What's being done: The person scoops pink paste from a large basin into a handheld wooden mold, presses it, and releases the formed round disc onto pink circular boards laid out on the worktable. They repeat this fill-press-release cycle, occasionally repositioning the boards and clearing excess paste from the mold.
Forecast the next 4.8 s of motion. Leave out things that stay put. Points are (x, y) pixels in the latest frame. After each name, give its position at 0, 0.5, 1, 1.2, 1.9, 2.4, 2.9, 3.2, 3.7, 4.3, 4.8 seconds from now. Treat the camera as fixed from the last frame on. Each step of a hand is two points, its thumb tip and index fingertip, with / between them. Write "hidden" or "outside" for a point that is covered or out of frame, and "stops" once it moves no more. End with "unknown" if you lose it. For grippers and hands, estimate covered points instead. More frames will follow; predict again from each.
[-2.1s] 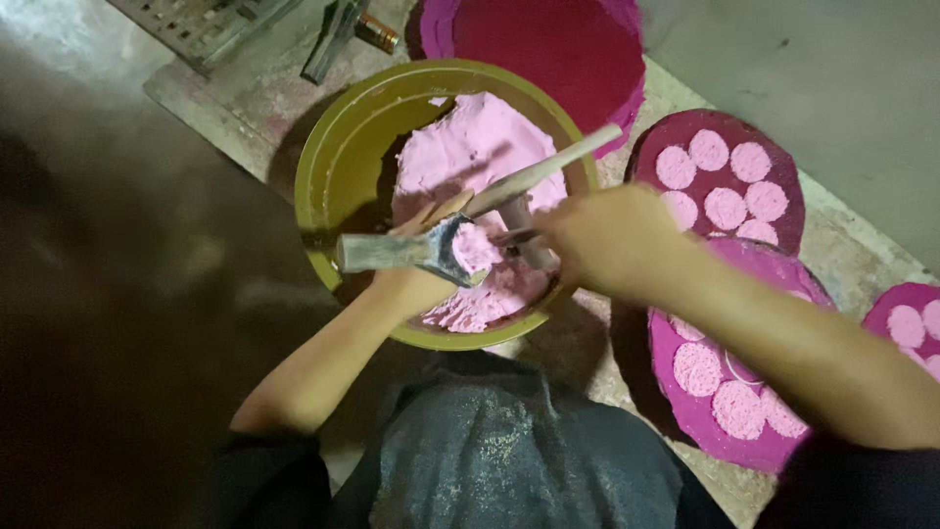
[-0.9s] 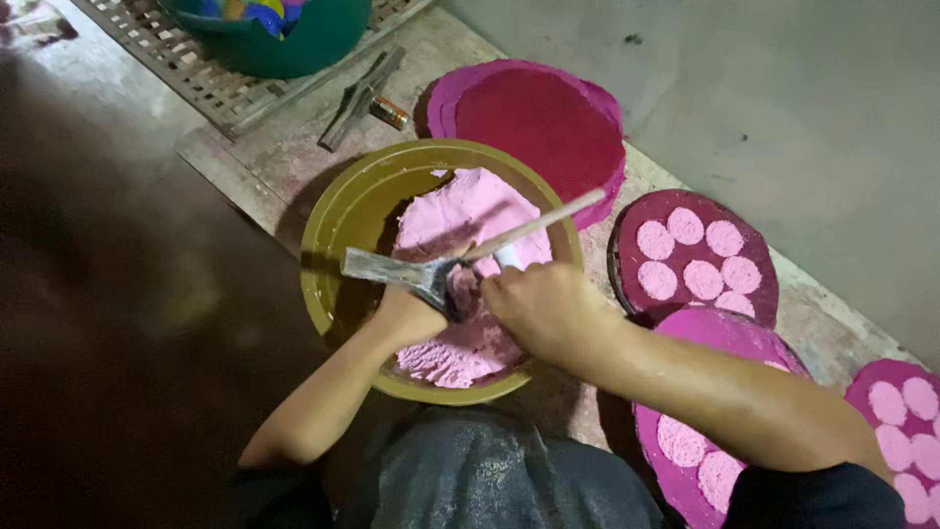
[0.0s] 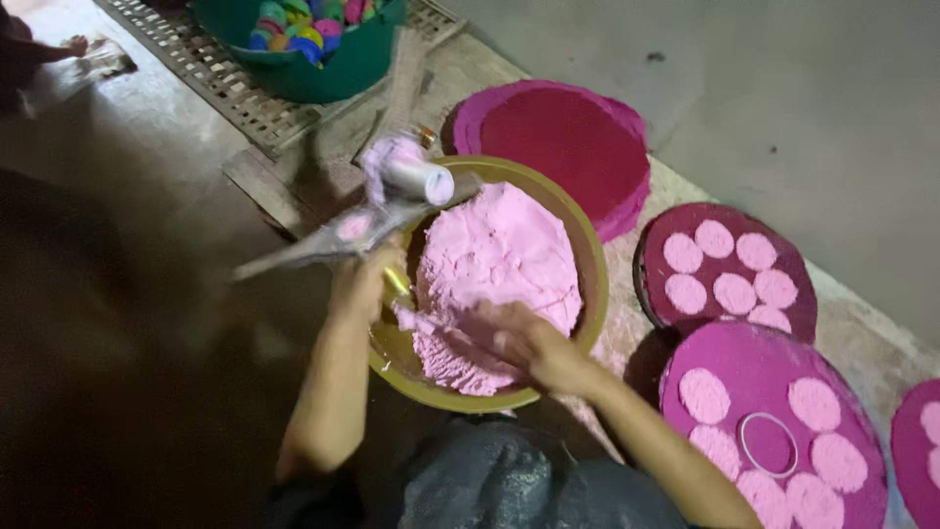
wooden dough press with brass nozzle: (370, 220) (605, 404) outside outside outside (873, 490) (862, 482) (867, 467) (856, 476) (853, 457) outside
thin metal spatula: (463, 342) (466, 359) (469, 377) stops
white plastic ring: (768, 444) (768, 444) (768, 444) (768, 444) (768, 444) (768, 444) (768, 444) (768, 444) (768, 444) (768, 444) (786, 481)
left hand: (408, 253)/(412, 250) (590, 416)/(596, 392) outside (798, 507)/(844, 445) (875, 447)/(920, 443) (791, 359)/(819, 369) (790, 357)/(804, 365) (808, 336)/(825, 353) (794, 351)/(812, 363) (808, 332)/(837, 349) (724, 484)/(795, 456)
right hand: (501, 335)/(481, 314) (727, 457)/(759, 394) outside outside outside outside outside (920, 527)/outside (902, 527)/outside (890, 516)/(848, 511) outside

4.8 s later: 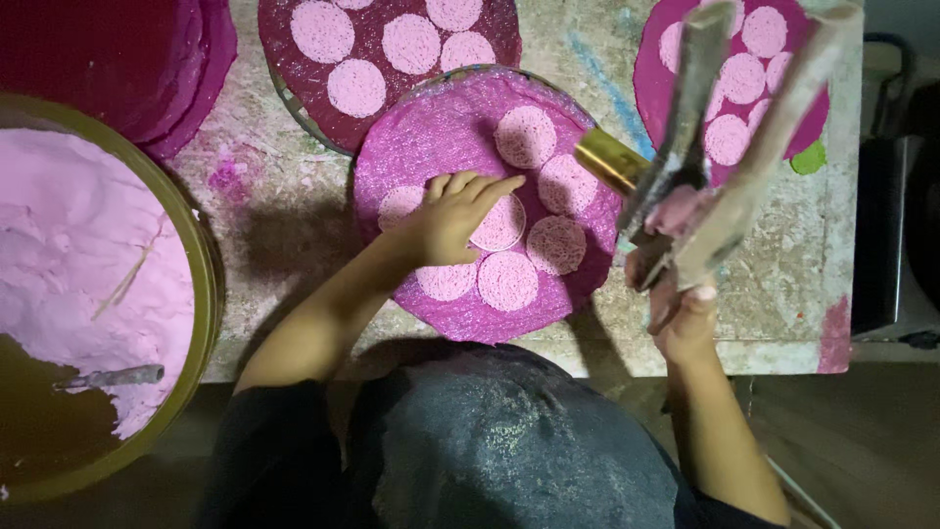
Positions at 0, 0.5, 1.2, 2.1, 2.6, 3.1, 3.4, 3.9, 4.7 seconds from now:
wooden dough press with brass nozzle: (690, 198) (749, 255) (697, 228) (506, 201) (477, 190) (454, 166) (478, 174) (470, 152) (676, 201)
white plastic ring: (495, 220) (447, 211) (447, 211) (447, 211) (447, 211) (447, 211) (447, 211) (447, 211) (453, 207)
round magenta mesh mat: (488, 209) (491, 211) (515, 205) stops
round woven tray with purple liner: (485, 203) (490, 204) (506, 198) hidden hidden hidden hidden hidden (509, 195)
left hand: (469, 251)/(512, 178) (425, 116)/(414, 51) (432, 249)/(402, 177) (337, 83)/(400, 108) (322, 100)/(360, 130) (299, 67)/(339, 98) (343, 87)/(371, 113) (322, 51)/(354, 80) (462, 238)/(437, 170)
right hand: (704, 294)/(663, 229) (753, 347)/(714, 268) (704, 320)/(664, 247) (558, 223)/(560, 266) (512, 210)/(538, 226) (493, 194)/(512, 183) (513, 192)/(539, 209) (505, 174)/(523, 171) (682, 284)/(640, 249)

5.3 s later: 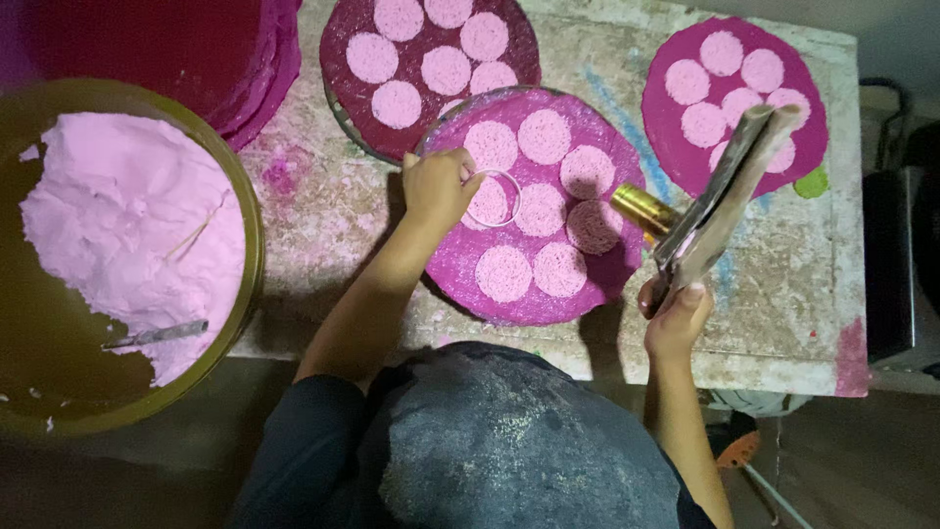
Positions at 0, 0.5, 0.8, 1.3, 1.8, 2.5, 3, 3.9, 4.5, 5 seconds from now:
wooden dough press with brass nozzle: (698, 223) (713, 242) (713, 240) (694, 225) (506, 336) (197, 464) outside outside outside (38, 282)
thin metal spatula: (157, 335) (157, 335) (157, 335) (157, 335) (157, 335) (157, 335) (157, 335) (91, 308) (26, 281) outside
white plastic ring: (492, 198) (493, 198) (483, 190) (447, 248) (443, 225) stops
round magenta mesh mat: (532, 207) (532, 207) (532, 207) (526, 206) (520, 183) stops
left hand: (483, 174)/(473, 169) (480, 175)/(470, 176) (461, 168)/(459, 175) (421, 220)/(414, 233) (500, 313)/(500, 279) (170, 432)/(190, 421) (8, 363)/(65, 337) (13, 316)/(6, 310) outside (47, 270)/(47, 244)
right hand: (708, 288)/(664, 262) (721, 295)/(674, 270) (722, 296)/(673, 271) (706, 281)/(660, 256) (578, 373)/(587, 325) (268, 433)/(313, 394) outside (120, 284)/(78, 285) (122, 262)/(126, 260) (17, 272)/outside

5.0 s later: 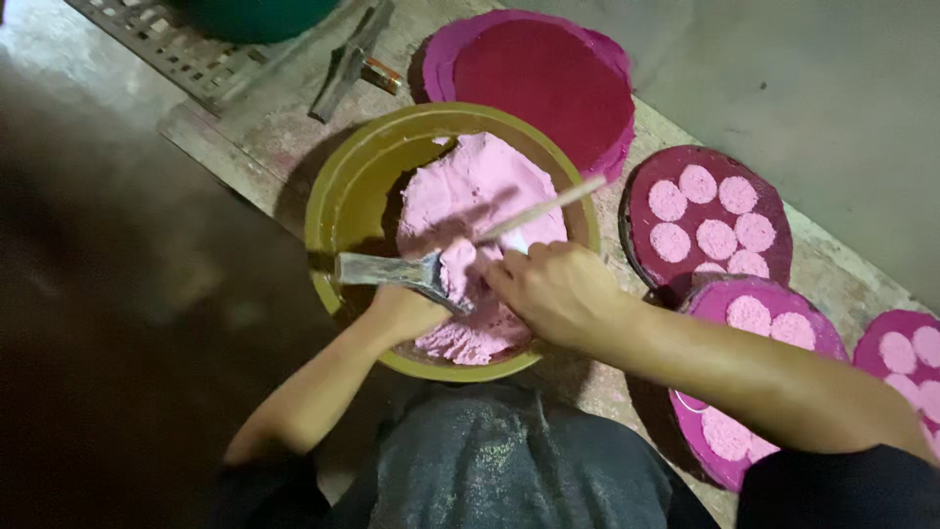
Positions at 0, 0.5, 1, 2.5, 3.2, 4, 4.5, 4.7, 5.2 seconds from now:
wooden dough press with brass nozzle: (448, 267) (435, 252) (423, 243) (427, 244) (392, 199) (546, 276) (740, 443) (789, 449) (828, 482)
thin metal spatula: (510, 267) (510, 243) (495, 239) hidden (491, 216) (466, 299) (452, 344) stops
left hand: (465, 265)/(470, 247) (462, 274)/(456, 251) (424, 247)/(422, 195) (426, 247)/(440, 192) (429, 222)/(399, 175) (531, 333)/(546, 316) (710, 443)/(720, 413) (769, 470)/(785, 451) (751, 342)/(866, 341)
right hand: (516, 280)/(483, 248) (564, 249)/(526, 230) (598, 262)/(573, 245) (493, 271)/(489, 253) (514, 248)/(494, 209) (680, 246)/(616, 166) (852, 525)/outside (845, 510)/(935, 469) outside

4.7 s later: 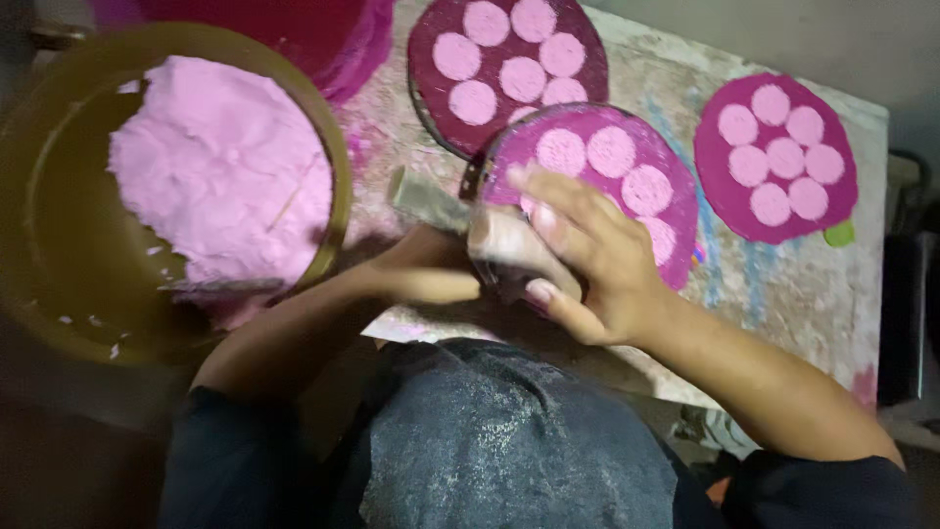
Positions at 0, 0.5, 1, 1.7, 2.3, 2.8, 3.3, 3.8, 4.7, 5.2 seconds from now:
wooden dough press with brass nozzle: (499, 247) (585, 260) (546, 212) (548, 198) (560, 200) (535, 195) (678, 231) (825, 315) (736, 375) (736, 375)
white plastic ring: (508, 231) (508, 231) (508, 231) (508, 231) (508, 231) (508, 231) (516, 247) (451, 240) (465, 272) (473, 290)
round magenta mesh mat: (590, 206) (590, 206) (590, 206) (590, 206) (590, 206) (590, 206) (588, 217) (593, 218) (596, 226) (600, 233)
round woven tray with purple liner: hidden hidden hidden hidden hidden hidden (583, 211) (593, 227) stops
left hand: (525, 274)/(539, 249) (422, 154)/(538, 101) (426, 127)/(449, 141) (447, 104)/(468, 122) (457, 114)/(478, 131) (429, 94)/(464, 113) (524, 286)/(509, 200) (472, 280)/(438, 212) (514, 198)/(502, 167) (531, 191)/(517, 184)
right hand: (533, 283)/(536, 207) (669, 280)/(619, 326) (604, 233)/(609, 282) (594, 228)/(590, 235) (597, 229)/(599, 249) (570, 226)/(565, 253) (703, 306)/(652, 273) (782, 340)/(773, 329) (707, 244)/(724, 231) (721, 211)/(727, 215)

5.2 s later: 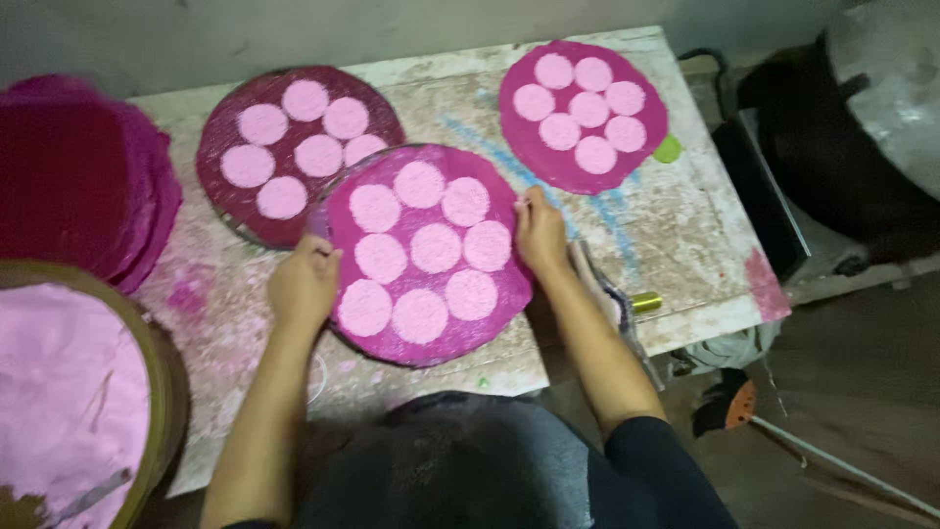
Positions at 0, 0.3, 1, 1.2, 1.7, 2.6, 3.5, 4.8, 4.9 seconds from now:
wooden dough press with brass nozzle: (614, 309) (614, 309) (614, 309) (614, 309) (614, 309) (624, 296) (408, 236) outside outside
thin metal spatula: (85, 500) (85, 500) (85, 500) (85, 500) (85, 500) (85, 500) (85, 500) (85, 500) (59, 490)
white plastic ring: (308, 375) (308, 375) (308, 375) (308, 375) (308, 375) (301, 367) (318, 299) (234, 313) (228, 314)
round magenta mesh mat: (426, 254) (472, 234) (652, 188) (646, 192) (646, 191) (628, 170) stops
left hand: (344, 248)/(329, 247) (389, 205)/(379, 207) (625, 116)/(608, 93) (566, 137)/(558, 112) (356, 268)/(348, 252) (308, 338)/(290, 315) (340, 312)/(282, 259) outside/(5, 477) outside
right hand: (510, 187)/(518, 186) (582, 165)/(584, 167) (789, 145)/(796, 139) (745, 180)/(745, 176) (598, 234)/(603, 231) (629, 349)/(653, 323) (452, 313)/(445, 295) outside (68, 443)/(39, 435)

